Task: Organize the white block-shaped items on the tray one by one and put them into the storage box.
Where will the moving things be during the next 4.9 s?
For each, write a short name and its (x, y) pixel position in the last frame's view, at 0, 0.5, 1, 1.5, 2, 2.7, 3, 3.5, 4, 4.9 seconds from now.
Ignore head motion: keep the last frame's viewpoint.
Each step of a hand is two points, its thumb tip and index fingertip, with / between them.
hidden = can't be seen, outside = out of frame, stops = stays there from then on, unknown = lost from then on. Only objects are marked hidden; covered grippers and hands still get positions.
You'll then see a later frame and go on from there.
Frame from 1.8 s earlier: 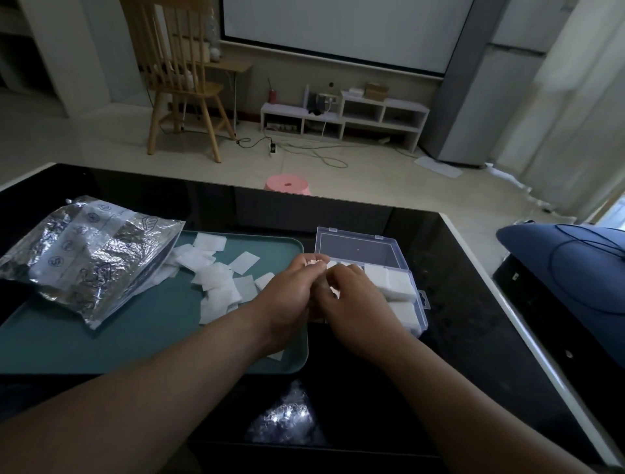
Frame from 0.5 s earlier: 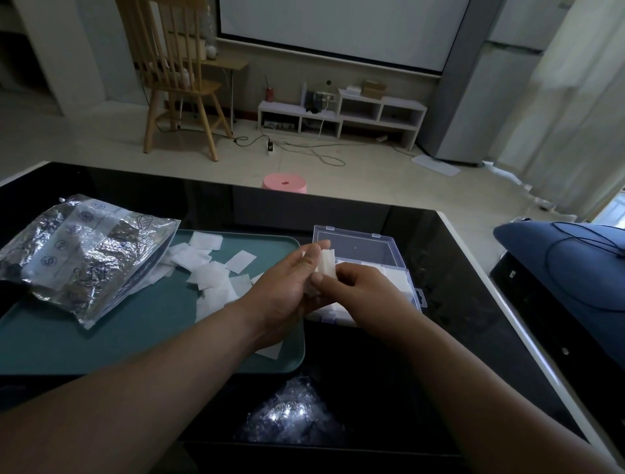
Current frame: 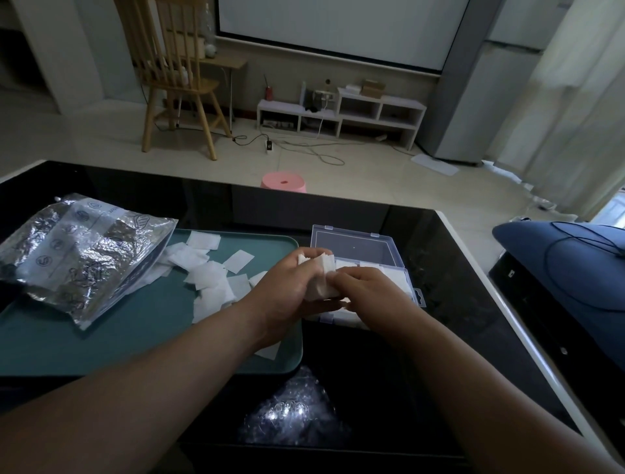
stack of white pads: (320, 275) (364, 268) (342, 301) (339, 300) stops
stack of white pads: hidden (295, 247) (257, 238) (216, 228) (181, 275) (188, 245) (211, 251) (218, 251) (222, 265) (217, 265)
left hand: (325, 264)/(333, 258) (295, 253)/(314, 246) (316, 296)/(333, 287) (235, 233)/(233, 237) (191, 291)/(196, 300) (198, 245)/(207, 233) (231, 236)/(235, 244) (235, 241)/(240, 234) (227, 247)/(225, 245) (225, 248)/(224, 247)
right hand: (329, 273)/(326, 295) (367, 262)/(370, 274) (351, 295)/(358, 300) (292, 263)/(301, 271) (209, 284)/(233, 293) (241, 244)/(246, 247) (222, 264)/(220, 259) (232, 265)/(228, 270) (239, 251)/(240, 262) (221, 265)/(229, 267)

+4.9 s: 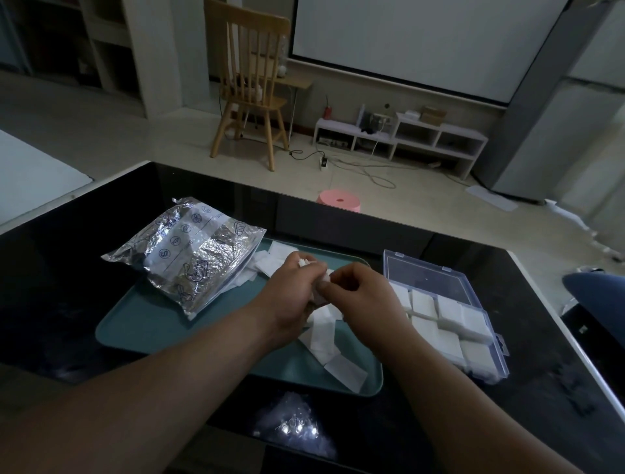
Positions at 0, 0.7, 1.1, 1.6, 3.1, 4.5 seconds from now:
stack of white pads: (316, 281) (321, 284) (319, 283) (286, 270) (272, 285) (413, 312)
left hand: (325, 265)/(324, 265) (319, 261)/(323, 264) (327, 247)/(342, 269) (300, 250)/(297, 248) (284, 269)/(287, 268) (413, 269)/(423, 300)
right hand: (322, 281)/(328, 284) (330, 278)/(337, 285) (321, 280)/(329, 285) (345, 272)/(352, 280) (301, 307)/(307, 295) (387, 328)/(411, 304)

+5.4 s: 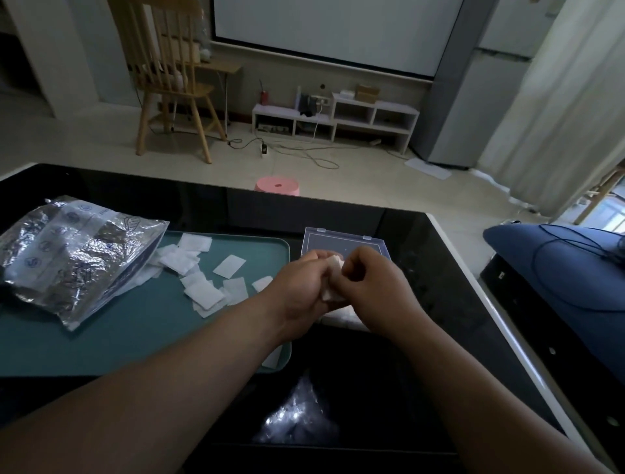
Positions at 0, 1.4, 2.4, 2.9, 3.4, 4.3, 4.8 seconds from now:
stack of white pads: (332, 279) hidden hidden (355, 305) stops
stack of white pads: hidden hidden hidden (197, 299) (175, 287) (150, 282) (158, 304)
left hand: (335, 271)/(346, 262) (286, 273)/(298, 267) (199, 303)/(212, 273) (198, 307)/(198, 300) (194, 263)/(199, 266) (167, 255)/(173, 253) (166, 311)/(160, 291)
right hand: (332, 273)/(344, 277) (332, 272)/(330, 278) (227, 278)/(228, 260) (228, 341)/(244, 324) (229, 301)/(230, 298) (165, 265)/(179, 261) (193, 294)/(202, 295)

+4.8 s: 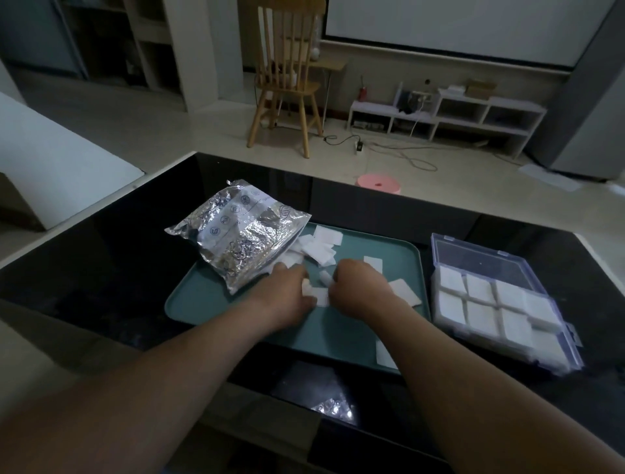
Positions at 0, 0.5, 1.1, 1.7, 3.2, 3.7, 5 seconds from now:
stack of white pads: (306, 287) (342, 260) (345, 272) (326, 271) (328, 287) (326, 274) (289, 267)
left hand: (314, 295)/(306, 275) (354, 252)/(354, 262) (356, 275)/(362, 266) (338, 249)/(338, 250) (344, 264)/(343, 265) (344, 262)/(343, 248) (314, 269)/(313, 262)
right hand: (333, 284)/(340, 286) (363, 266)/(358, 284) (373, 281)/(369, 290) (404, 261)/(401, 262) (376, 274)/(377, 277) (388, 344)/(387, 324) (317, 256)/(325, 251)

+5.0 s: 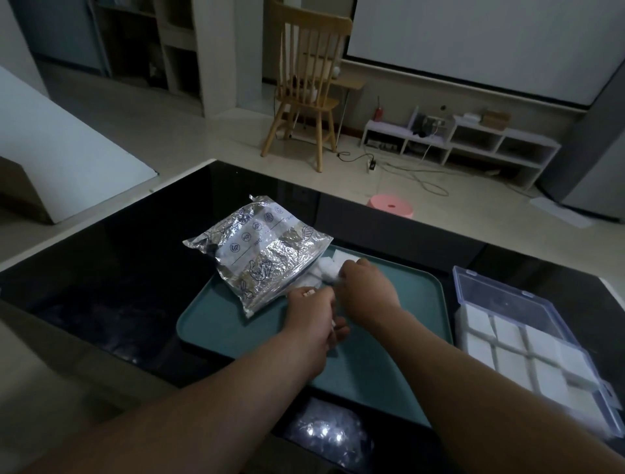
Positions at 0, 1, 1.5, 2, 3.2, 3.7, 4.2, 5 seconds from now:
stack of white pads: (310, 293) (383, 325) (384, 321) (405, 312) (511, 355) (501, 359) (500, 349) (554, 342)
left hand: (336, 298)/(335, 290) (402, 310)/(390, 311) (394, 286)/(391, 304) (420, 297)/(417, 290) (528, 313)/(544, 350) (515, 307)/(556, 351) (496, 296)/(532, 328) (560, 345)/(552, 349)
right hand: (337, 282)/(345, 276) (394, 336)/(418, 352) (398, 322)/(416, 341) (415, 301)/(422, 330) (502, 377)/(533, 354) (486, 384)/(513, 353) (501, 367)/(516, 355) (570, 359)/(549, 368)

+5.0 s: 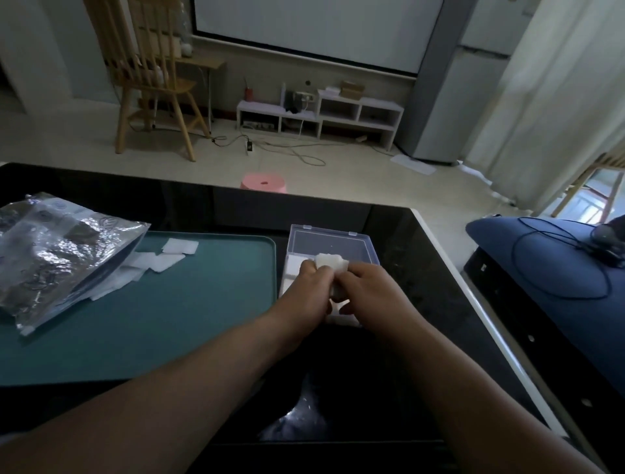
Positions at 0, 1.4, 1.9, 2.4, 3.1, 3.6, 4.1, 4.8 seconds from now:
stack of white pads: (331, 267) (375, 302) stops
small bunch of white pads: (162, 261) (162, 261) (162, 261) (162, 261) (173, 289) (215, 293) (200, 282) (168, 274)
left hand: (331, 268)/(334, 273) (364, 316)/(370, 309) (367, 320)/(374, 306) (168, 301)/(149, 279) (170, 324)/(166, 308) (192, 298)/(195, 295) (171, 287)/(180, 295) (147, 280)/(174, 256)
right hand: (341, 276)/(330, 288) (384, 296)/(391, 291) (382, 296)/(381, 301) (185, 271)/(193, 251) (189, 298)/(182, 283) (226, 294)/(219, 277) (209, 268)/(208, 271) (225, 298)/(219, 272)

